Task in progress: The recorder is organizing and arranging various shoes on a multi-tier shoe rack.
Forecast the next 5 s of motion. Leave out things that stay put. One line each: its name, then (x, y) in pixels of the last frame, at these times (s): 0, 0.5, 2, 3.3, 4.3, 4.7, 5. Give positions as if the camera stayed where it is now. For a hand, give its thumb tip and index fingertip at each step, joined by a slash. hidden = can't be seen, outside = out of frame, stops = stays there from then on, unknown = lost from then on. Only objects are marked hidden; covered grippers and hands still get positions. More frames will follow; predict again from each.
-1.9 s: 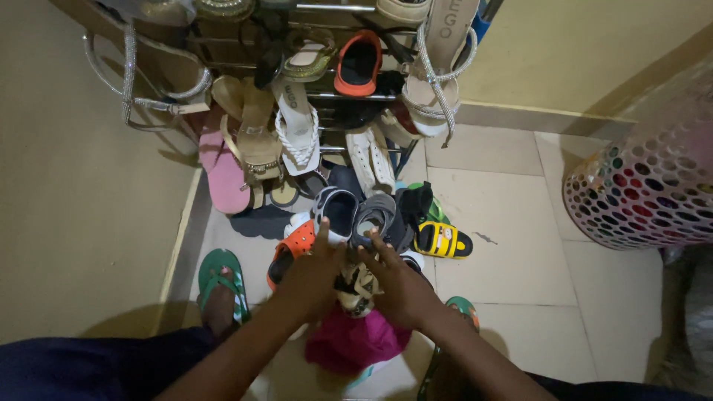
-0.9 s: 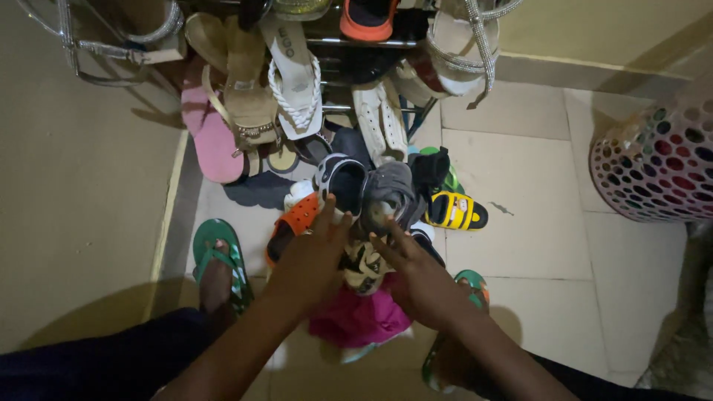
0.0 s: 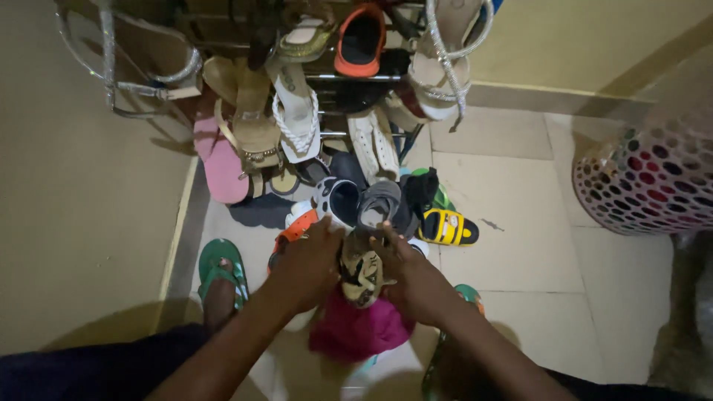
green camouflage flip-flop: hidden hidden outside outside (370, 180) (381, 181) (421, 185)
small black shoe: hidden hidden outside outside (421, 210) (424, 205) (463, 202)
left hand: (330, 272)/(340, 232) (350, 255)/(357, 193) outside outside (386, 261)/(377, 199) (396, 249)/(388, 198) (445, 242)/(434, 197)
right hand: (387, 295)/(369, 239) (394, 269)/(383, 195) outside outside (394, 246)/(402, 233) (403, 240)/(409, 227) (449, 244)/(449, 225)

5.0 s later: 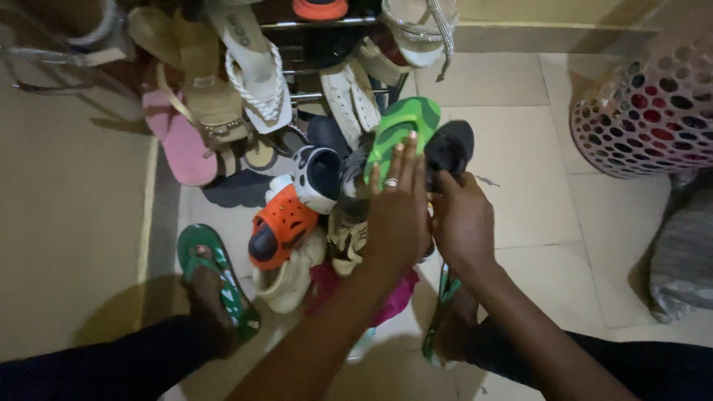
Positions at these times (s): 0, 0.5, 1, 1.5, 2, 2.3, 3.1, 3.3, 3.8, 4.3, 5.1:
green camouflage flip-flop: (400, 136) (406, 180) (399, 184) (378, 228) stops
small black shoe: (448, 151) (437, 192) (436, 195) (413, 246) stops
flat gold-strapped sandal: outside outside outside outside outside outside outside outside outside outside (203, 112)
black sandal with green markings: hidden hidden hidden hidden outside outside outside outside outside outside (333, 151)
left hand: (430, 198)/(415, 149) (411, 232)/(411, 199) (402, 226)/(403, 204) (411, 238)/(409, 192) (325, 141)/outside outside outside outside outside outside (230, 128)/(246, 135)
right hand: (435, 200)/(434, 179) (426, 234)/(424, 216) (414, 238)/(423, 214) (404, 231)/(411, 195) (319, 102)/(331, 31) outside outside outside outside outside (378, 153)/(375, 121)

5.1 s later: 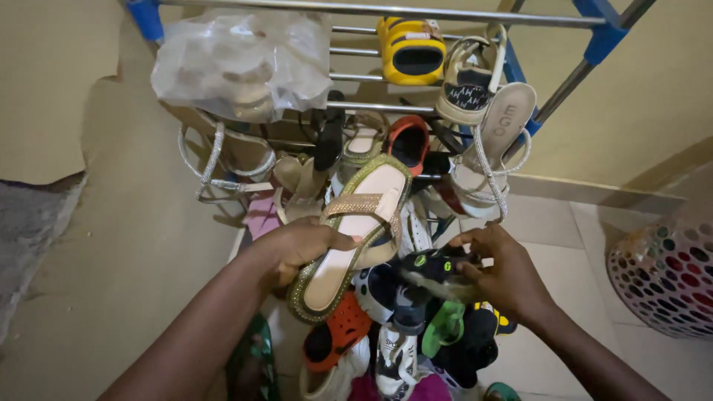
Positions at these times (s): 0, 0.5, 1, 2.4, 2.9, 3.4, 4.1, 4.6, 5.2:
flat gold-strapped sandal: (351, 234) (365, 237) (398, 267) (347, 242) stops
black sandal with green markings: (437, 271) (456, 292) (483, 337) stops
cream and black patterned sneaker: (470, 78) (470, 78) (470, 78) (471, 68) (435, 174) (391, 196) (455, 285) (481, 293) (481, 293)
left hand: (357, 242)/(360, 245) (368, 245)/(366, 251) (394, 261)/(390, 271) (346, 122)/(364, 138) (389, 135)/(397, 151) (410, 186)/(407, 182) (414, 220)/(412, 241) (404, 223)/(407, 221) (388, 170)/(394, 187)
right hand: (457, 269)/(455, 244) (442, 296)/(444, 277) (441, 266)/(432, 259) (457, 109)/(485, 54) (430, 242)/(447, 203) (421, 276)/(406, 249) (459, 297)/(473, 274) (500, 282)/(504, 276) (502, 182)/(523, 150)

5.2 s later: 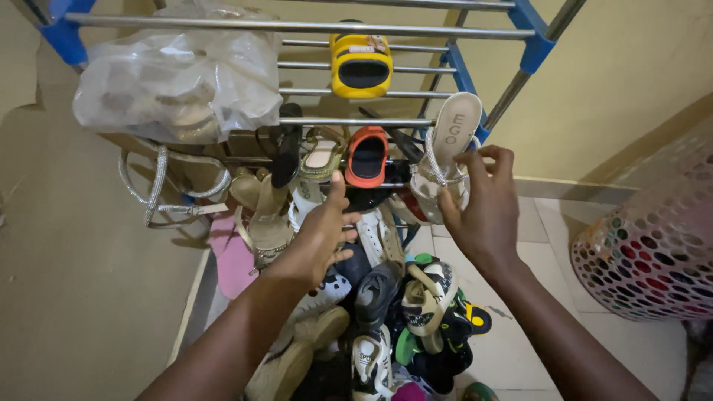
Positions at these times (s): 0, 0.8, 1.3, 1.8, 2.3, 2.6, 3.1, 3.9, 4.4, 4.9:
high heel with rhinestone straps: (449, 150) (452, 155) (469, 153) (469, 217) (443, 263) (399, 275) (372, 277) (317, 357) (319, 381) (319, 381)
left hand: (339, 184)/(350, 201) (346, 170)/(364, 194) (359, 168)/(370, 192) (352, 182)/(361, 204) (377, 210)/(375, 224) (383, 278)/(373, 243) (337, 282)/(335, 266) (284, 337)/(298, 336) (301, 292)/(316, 284) (342, 176)/(345, 137)
right hand: (445, 191)/(460, 161) (438, 171)/(482, 141) (463, 189)/(502, 142) (473, 244)/(490, 197) (456, 282)/(436, 247) (419, 293)/(391, 264) (402, 288)/(393, 250) (402, 295)/(389, 262) (395, 281)/(384, 247) (375, 186)/(374, 141)

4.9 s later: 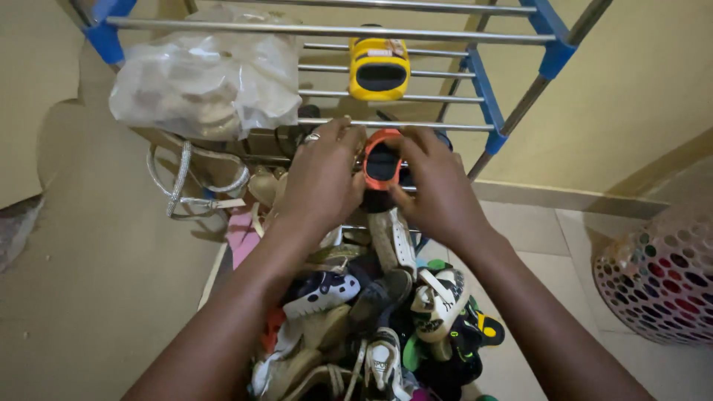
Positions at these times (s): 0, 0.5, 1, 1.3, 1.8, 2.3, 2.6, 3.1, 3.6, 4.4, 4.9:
yellow and black child's slide: (379, 67) (376, 62) (386, 88) (406, 158) (385, 178) (429, 210) (429, 248) (451, 309) hidden hidden (491, 312)
translucent plastic bag of shoes: (207, 80) (207, 80) (207, 80) (207, 80) (207, 80) (207, 80) (207, 80) (207, 80) (207, 80) (193, 60) (234, 86)
left hand: (357, 176)/(361, 136) (353, 173)/(346, 103) (374, 162)/(348, 106) (409, 152)/(363, 111) (416, 201)/(386, 156) (428, 227)/(429, 186) (378, 189)/(373, 132) (269, 130)/(245, 62) (254, 137)/(234, 67) (216, 128)/(206, 67) (303, 165)/(306, 111)
right hand: (391, 187)/(391, 141) (355, 100)/(379, 70) (390, 139)/(400, 113) (413, 225)/(425, 200) (405, 245)/(433, 185) (427, 263)/(457, 188) (439, 287)/(441, 221) (418, 288)/(410, 239) (271, 155)/(262, 80) (243, 122)/(221, 66) (311, 162)/(311, 136)

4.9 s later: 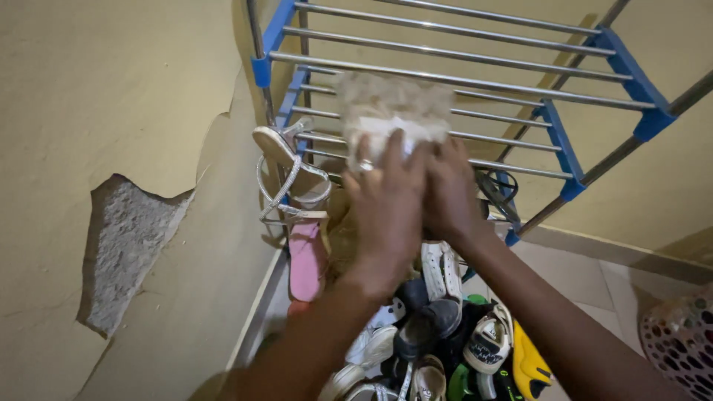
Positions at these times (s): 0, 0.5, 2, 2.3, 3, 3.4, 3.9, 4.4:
translucent plastic bag of shoes: (392, 117) (513, 181) hidden (665, 285) (552, 304) (540, 304) stops
high heel with rhinestone straps: (290, 176) (290, 176) (290, 176) (290, 176) (290, 176) (290, 176) (290, 176) (309, 143)
left hand: (401, 187)/(414, 141) (521, 270)/(556, 238) (521, 194)/(536, 98) (470, 194)/(469, 119) (409, 212)/(396, 143) (391, 229)/(375, 162) (355, 199)/(331, 138) (312, 168)/(294, 128)
right hand: (405, 185)/(408, 162) (514, 278)/(527, 248) unknown

